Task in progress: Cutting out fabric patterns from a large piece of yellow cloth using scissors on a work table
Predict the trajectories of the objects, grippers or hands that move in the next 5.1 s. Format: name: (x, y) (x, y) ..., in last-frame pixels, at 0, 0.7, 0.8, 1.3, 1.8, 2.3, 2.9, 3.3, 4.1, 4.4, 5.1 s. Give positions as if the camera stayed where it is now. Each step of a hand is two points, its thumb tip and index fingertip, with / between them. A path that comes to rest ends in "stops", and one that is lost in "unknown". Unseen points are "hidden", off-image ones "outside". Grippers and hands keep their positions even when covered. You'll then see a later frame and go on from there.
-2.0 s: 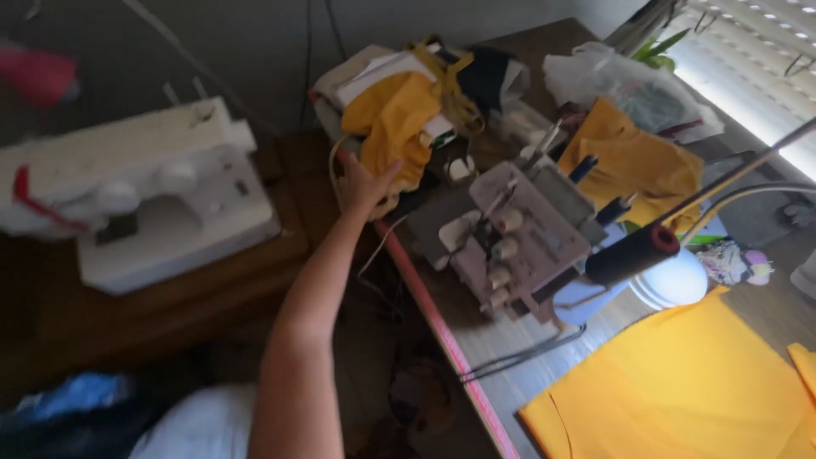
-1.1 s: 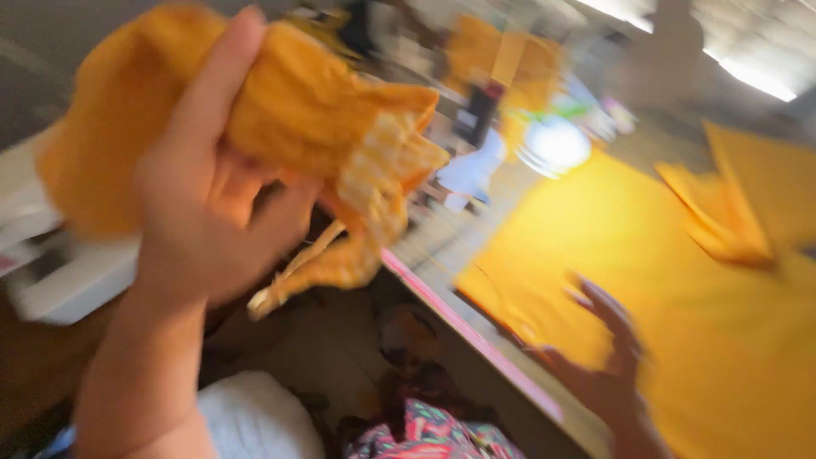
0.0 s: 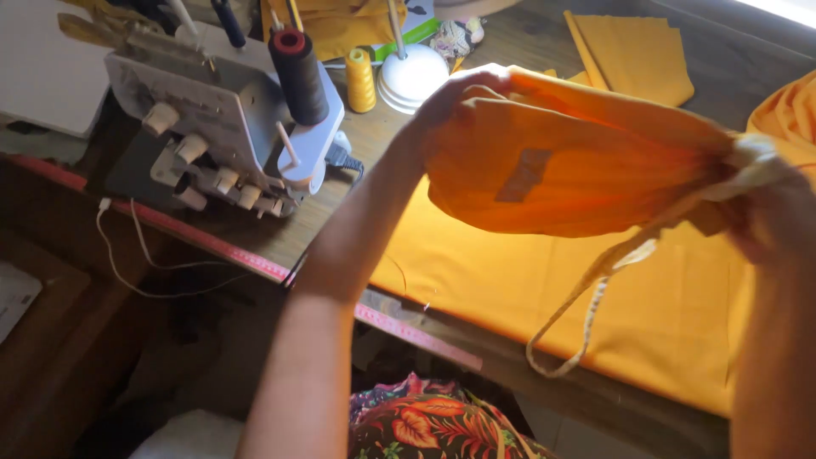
yellow drawstring bag embroidered SARA: (580, 159) (512, 152) (511, 149) (519, 145) (518, 150) (513, 152) (509, 138) (512, 141) (513, 150) stops
left hand: (499, 106)/(520, 91) (445, 119)/(465, 103) (453, 125)/(459, 107) (479, 136)/(466, 111) (479, 136)/(466, 114) (472, 134)/(457, 117) (444, 177)/(428, 144) (437, 189)/(434, 169) stops

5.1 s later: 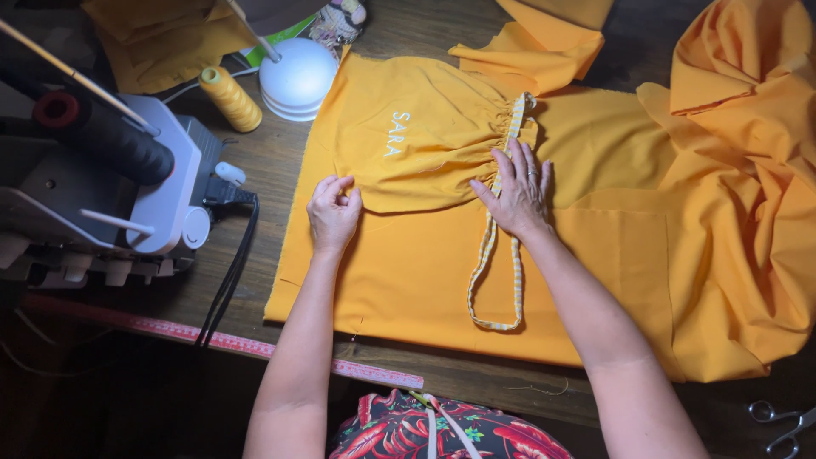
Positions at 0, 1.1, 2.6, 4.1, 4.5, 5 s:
yellow drawstring bag embroidered SARA: (427, 138) (425, 135) (397, 207) stops
left hand: (354, 192)/(350, 179) (371, 193)/(352, 162) (382, 302)/(338, 267) (429, 346)/(430, 293) (364, 273)/(351, 243) (313, 229)/(303, 232)
right hand: (472, 184)/(494, 151) (504, 99)/(510, 65) (417, 114)/(418, 100) (489, 358)/(516, 329) (481, 351)/(513, 326) (407, 330)/(436, 281)

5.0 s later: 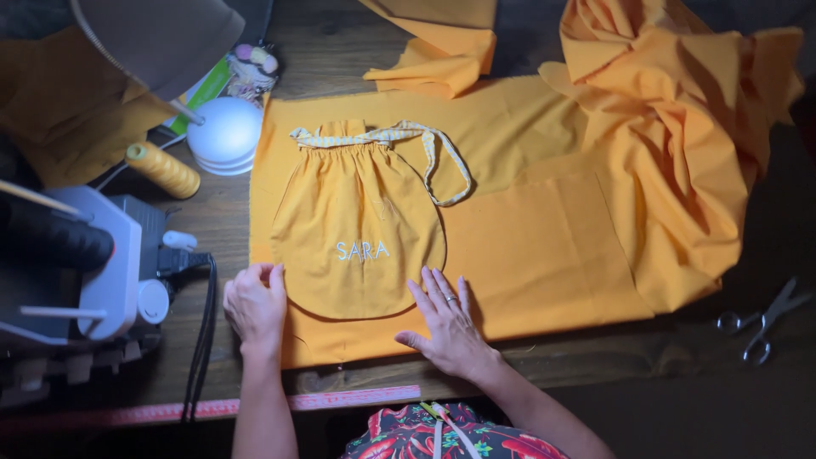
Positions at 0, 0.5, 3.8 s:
yellow drawstring bag embroidered SARA: (357, 227) (422, 177) (510, 195)
left hand: (280, 268)/(271, 274) (472, 148)/(469, 141) outside/(485, 426)
right hand: (395, 338)/(411, 283) (598, 331)/(585, 308) (574, 182)/(581, 174)

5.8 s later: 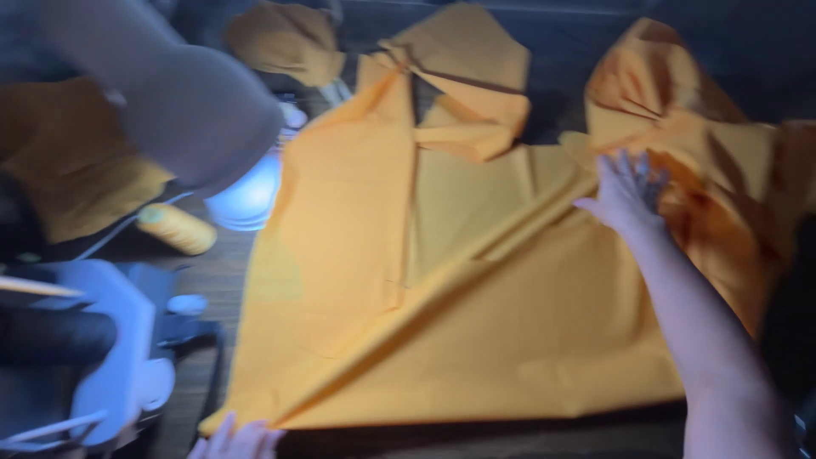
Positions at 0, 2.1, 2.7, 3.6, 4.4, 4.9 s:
large yellow cloth: (523, 293) (603, 233) (601, 245) (686, 316) (583, 234) (555, 252)
folded yellow fabric offcut: (465, 79) (465, 79) (465, 79) (465, 79) (465, 79) (466, 62)
left hand: (278, 426)/(264, 424) (423, 351)/(409, 372) (546, 293)/(540, 294) (350, 414)/(341, 427) (496, 278)/(486, 272) (512, 366)/(502, 380)
right hand: (570, 207)/(597, 163) (790, 325)/(791, 317) (681, 223)/(714, 167) outside (665, 274)/(668, 244) (497, 120)/(499, 78)

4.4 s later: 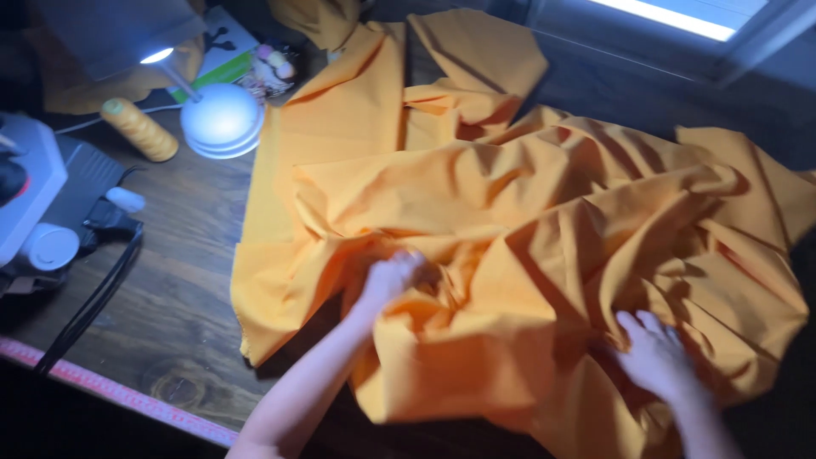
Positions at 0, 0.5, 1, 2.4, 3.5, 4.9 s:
large yellow cloth: (523, 268) (443, 257) (431, 209) (431, 209) (523, 219) (550, 300)
folded yellow fabric offcut: (474, 70) (471, 62) (336, 284) (100, 308) (200, 273) (191, 273)
left hand: (429, 284)/(422, 274) (390, 367)/(376, 377) (254, 319)/(305, 289) outside/(52, 305) (253, 347)/(208, 302) (323, 339)/(325, 288)
right hand: (600, 341)/(620, 314) (487, 131)/(500, 88) (344, 341)/(316, 347) (211, 221)/(214, 222) (517, 31)/outside outside

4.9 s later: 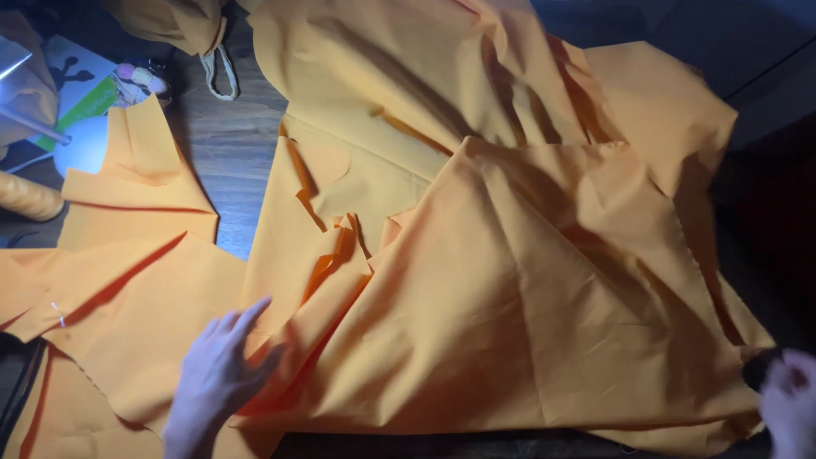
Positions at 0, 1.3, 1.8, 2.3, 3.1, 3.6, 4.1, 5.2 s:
large yellow cloth: (497, 242) (447, 283) (587, 129) (609, 173) (550, 303) (518, 312) (495, 243) (508, 245)
left hand: (281, 349)/(267, 299) (75, 439)/(79, 443) outside (138, 263)/(161, 249) (266, 421)/(281, 419) outside (246, 345)/(247, 321) (243, 380)/(222, 345)
right hand: (776, 363)/(785, 350) (632, 432)/(624, 426) unknown

